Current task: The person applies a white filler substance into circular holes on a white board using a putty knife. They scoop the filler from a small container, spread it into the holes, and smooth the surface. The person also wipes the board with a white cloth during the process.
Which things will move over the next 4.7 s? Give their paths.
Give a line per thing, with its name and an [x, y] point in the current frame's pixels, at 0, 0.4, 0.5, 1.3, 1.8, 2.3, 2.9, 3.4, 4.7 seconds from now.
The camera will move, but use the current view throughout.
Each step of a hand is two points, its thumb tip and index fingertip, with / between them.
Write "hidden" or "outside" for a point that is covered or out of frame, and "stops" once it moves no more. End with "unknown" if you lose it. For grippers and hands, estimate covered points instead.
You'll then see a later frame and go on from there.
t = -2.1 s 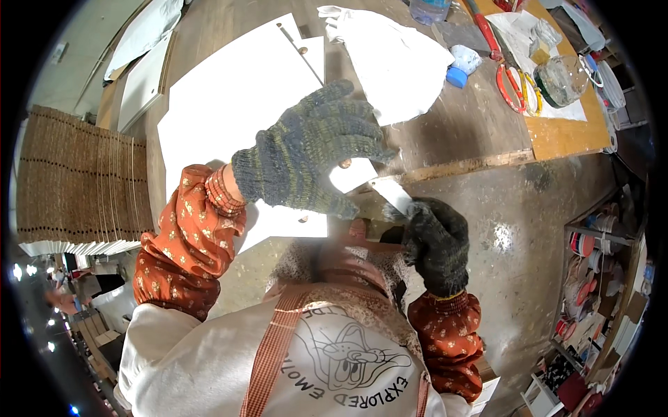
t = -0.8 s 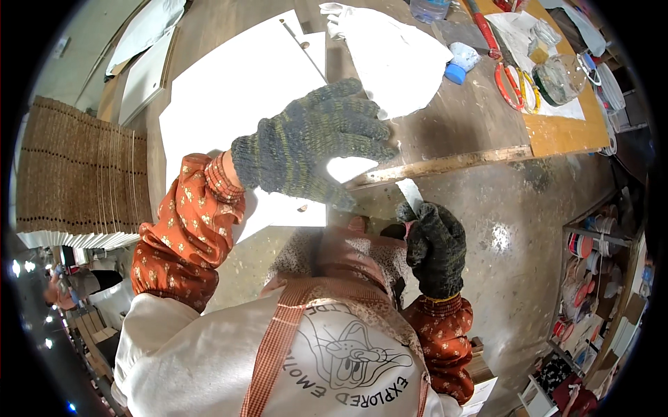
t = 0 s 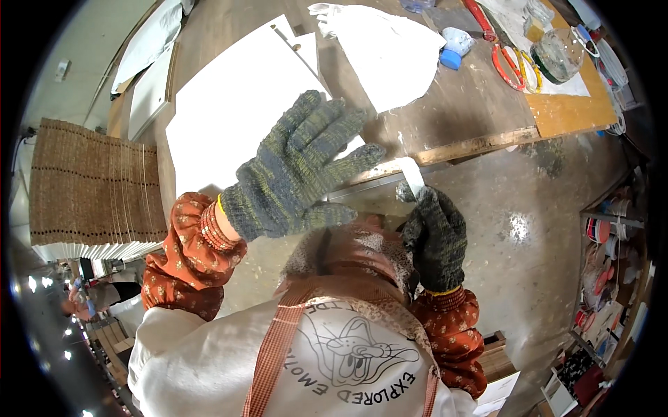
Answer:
pale metal scraper blade: [412, 175] [397, 168] [393, 166] [386, 167] [412, 176] [391, 168] [371, 172] [399, 180] [422, 192]
left hand: [356, 213]/[376, 145] [356, 203]/[366, 114] [354, 199]/[360, 110] [353, 189]/[365, 124] unknown
right hand: [411, 220]/[416, 193] [414, 201]/[412, 186] [401, 207]/[410, 184] [419, 206]/[411, 166] [426, 209]/[424, 182] [410, 209]/[402, 189] [386, 205]/[374, 201] [418, 199]/[409, 203] [435, 211]/[429, 222]

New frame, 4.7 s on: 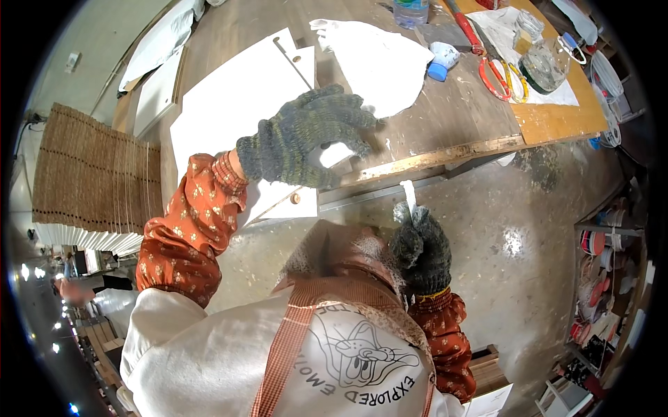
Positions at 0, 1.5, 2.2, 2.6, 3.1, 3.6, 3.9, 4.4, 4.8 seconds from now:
pale metal scraper blade: [409, 196] [412, 195] [413, 197] [415, 197] [417, 200] [422, 199] [418, 194] [399, 174] [420, 149]
left hand: [348, 178]/[365, 148] [347, 187]/[371, 125] [351, 173]/[372, 139] [352, 175]/[373, 139] [353, 175]/[373, 142] [360, 160]/[380, 133] [368, 162]/[389, 121] [311, 102]/[313, 56] [343, 123]/[337, 65]
right hand: [422, 214]/[416, 224] [427, 218]/[415, 221] [428, 217]/[417, 226] [428, 218]/[413, 222] [431, 221]/[419, 228] [434, 221]/[419, 221] [430, 220]/[421, 227] [415, 194]/[408, 210] [438, 167]/[436, 187]

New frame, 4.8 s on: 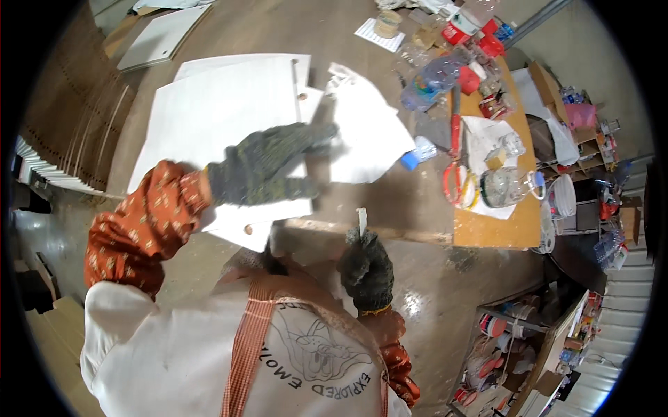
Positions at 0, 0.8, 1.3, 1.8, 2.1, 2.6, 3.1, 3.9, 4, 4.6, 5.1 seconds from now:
white board with round holes: [224, 125] [223, 145] [223, 145] [223, 145] [223, 145] [211, 137] [220, 144] [234, 134] stops
white cloth: [365, 130] [365, 130] [365, 130] [365, 130] [358, 128] [300, 181] [347, 136] [344, 141] [344, 141] [349, 96] [335, 98]
left hand: [315, 188]/[333, 132] [239, 211]/[200, 180] [178, 264]/[134, 268] [152, 253]/[112, 246] [180, 205]/[142, 178] [251, 189]/[231, 147] [254, 183]/[233, 146] [233, 186]/[202, 143] [222, 185]/[189, 144] [227, 189]/[192, 145] [251, 182]/[241, 134]
right hand: [371, 241]/[363, 256] [546, 151]/[547, 147] [520, 116]/[513, 105] [360, 123]/[359, 84] [364, 109]/[357, 82] [317, 203]/[302, 196] [344, 135]/[344, 109] [427, 180]/[424, 169] [445, 174]/[444, 166] [355, 148]/[367, 102] [323, 132]/[323, 113]

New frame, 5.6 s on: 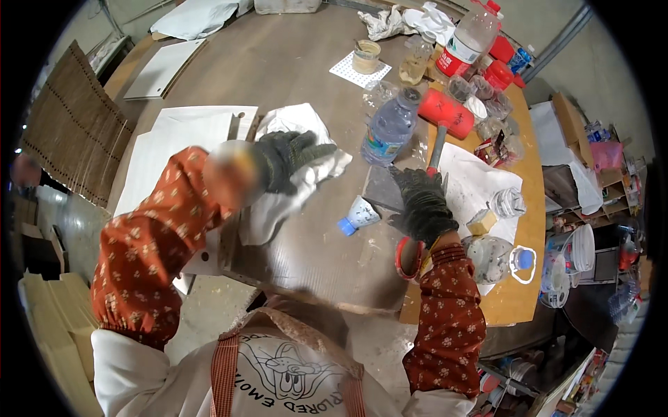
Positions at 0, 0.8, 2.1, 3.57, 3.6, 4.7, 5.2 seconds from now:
white board with round holes: [177, 146] [177, 146] [177, 146] [177, 146] [177, 146] [167, 203] [167, 203]
white cloth: [292, 172] [282, 129] stops
dark scraper blade: hidden [389, 177] [318, 300] [254, 269] [251, 267] [240, 261] [236, 270]
cut bottle top with blue cap: [359, 216] [354, 265] [297, 180] stops
gray rectangular block: [384, 188] hidden [433, 195] stops
left hand: [299, 190]/[329, 144] [348, 260]/[374, 229] [305, 283]/[311, 264] [206, 292]/[198, 268] [204, 283]/[194, 252] [209, 277]/[199, 232] unknown
right hand: [393, 203]/[394, 169] [400, 185]/[411, 162] [339, 313]/[328, 301] [272, 289]/[257, 269] [270, 288]/[251, 268] [262, 279]/[243, 262] [259, 280]/[237, 270]

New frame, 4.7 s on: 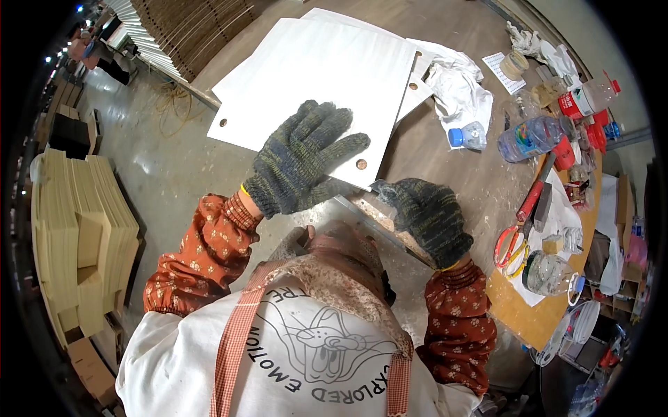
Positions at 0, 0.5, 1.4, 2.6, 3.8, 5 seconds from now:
dark scraper blade: [376, 187] [378, 193] [371, 202] [388, 193] [376, 207] [379, 200]
right hand: [394, 214]/[385, 188] [399, 213]/[387, 194] [371, 206]/[376, 188] [384, 209]/[377, 198] [376, 213]/[388, 195] [380, 214]/[383, 194]

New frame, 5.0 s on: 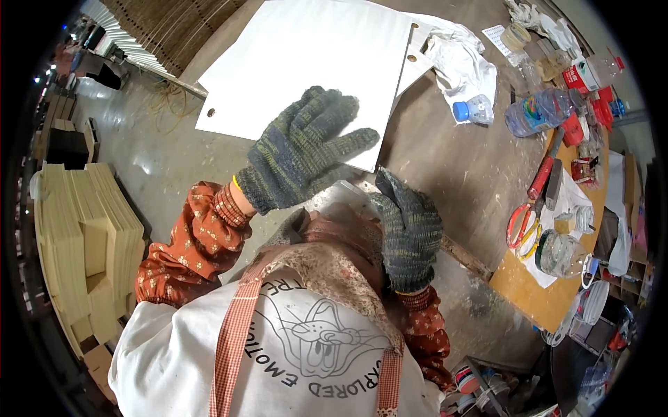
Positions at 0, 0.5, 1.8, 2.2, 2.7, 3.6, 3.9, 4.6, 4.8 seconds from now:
left hand: [351, 172]/[371, 130] [347, 167]/[382, 147] [339, 165]/[374, 160] [342, 163]/[378, 155] [341, 167]/[376, 158] [350, 167]/[376, 150] [349, 167]/[378, 152] [357, 170]/[383, 159] [357, 169]/[381, 160]
right hand: [384, 196]/[387, 175] [376, 195]/[381, 179] [379, 205]/[388, 183] [382, 213]/[397, 184] [376, 213]/[382, 189] [364, 208]/[374, 185] [377, 203]/[381, 186] [382, 196]/[367, 191] [380, 199]/[358, 193]

